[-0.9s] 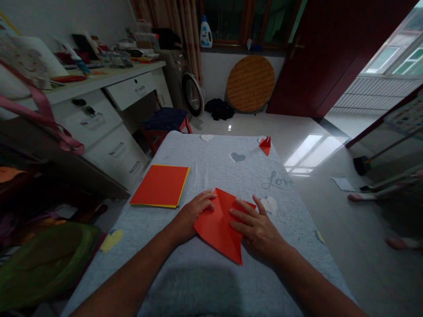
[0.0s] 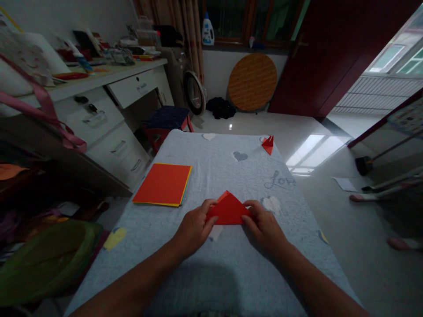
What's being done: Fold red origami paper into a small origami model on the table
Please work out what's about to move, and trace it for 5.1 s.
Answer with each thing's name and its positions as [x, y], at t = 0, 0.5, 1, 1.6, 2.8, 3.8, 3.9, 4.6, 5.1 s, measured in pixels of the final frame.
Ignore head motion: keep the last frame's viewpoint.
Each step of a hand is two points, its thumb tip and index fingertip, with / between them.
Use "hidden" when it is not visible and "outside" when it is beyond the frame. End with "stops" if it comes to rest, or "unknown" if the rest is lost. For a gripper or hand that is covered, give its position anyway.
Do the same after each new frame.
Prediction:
left hand: [215, 217]/[218, 205] [211, 221]/[223, 208] [211, 221]/[219, 207] [211, 220]/[218, 206] [223, 224]/[232, 211] [230, 223]/[230, 205] [230, 223]/[230, 205] [228, 224]/[229, 209] [222, 224]/[231, 212]

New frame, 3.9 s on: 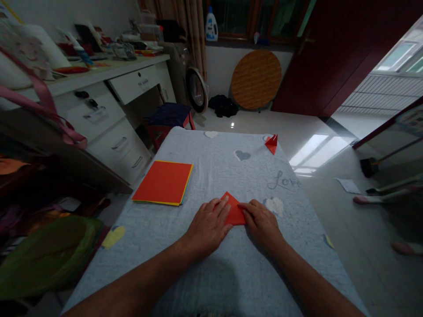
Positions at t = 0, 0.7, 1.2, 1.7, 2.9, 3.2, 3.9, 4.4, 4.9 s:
red origami paper sheet: [233, 210] [233, 209] [232, 208] [232, 208] [223, 205] [223, 205] [226, 213] stops
left hand: [231, 224]/[232, 206] [229, 224]/[231, 210] [223, 225]/[233, 213] [224, 226]/[233, 214] [226, 228]/[232, 218] [227, 235]/[232, 221] [198, 243]/[199, 232] [204, 241]/[211, 231] [199, 242]/[204, 234]
right hand: [245, 211]/[238, 208] [245, 211]/[237, 207] [245, 211]/[237, 207] [245, 211]/[237, 208] [233, 212]/[227, 203] [232, 221]/[230, 219] [216, 249]/[212, 222] [214, 256]/[210, 225] [240, 251]/[232, 224]

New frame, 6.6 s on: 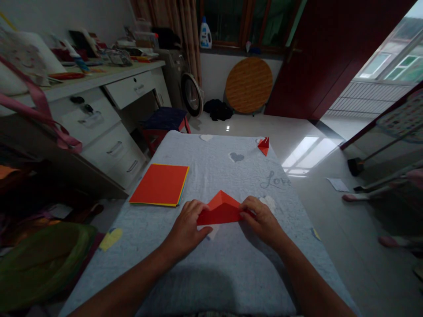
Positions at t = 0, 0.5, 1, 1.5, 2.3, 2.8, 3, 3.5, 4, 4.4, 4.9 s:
red origami paper sheet: [221, 210] [225, 213] [233, 212] [238, 216] [220, 211] [221, 208] stops
left hand: [208, 225]/[210, 214] [203, 222]/[207, 224] [202, 226]/[208, 227] [211, 231]/[212, 216] [212, 229]/[214, 228] [205, 214]/[206, 193] [204, 215]/[208, 201] [225, 242]/[230, 218] [226, 247]/[228, 215] [225, 244]/[227, 214] [224, 242]/[226, 212]
right hand: [244, 213]/[239, 214] [252, 210]/[246, 213] [251, 210]/[251, 211] [254, 214]/[258, 210] [239, 224]/[233, 226] [238, 206]/[239, 206] [238, 207]/[240, 197] [238, 206]/[239, 199] [239, 206]/[238, 206] stops

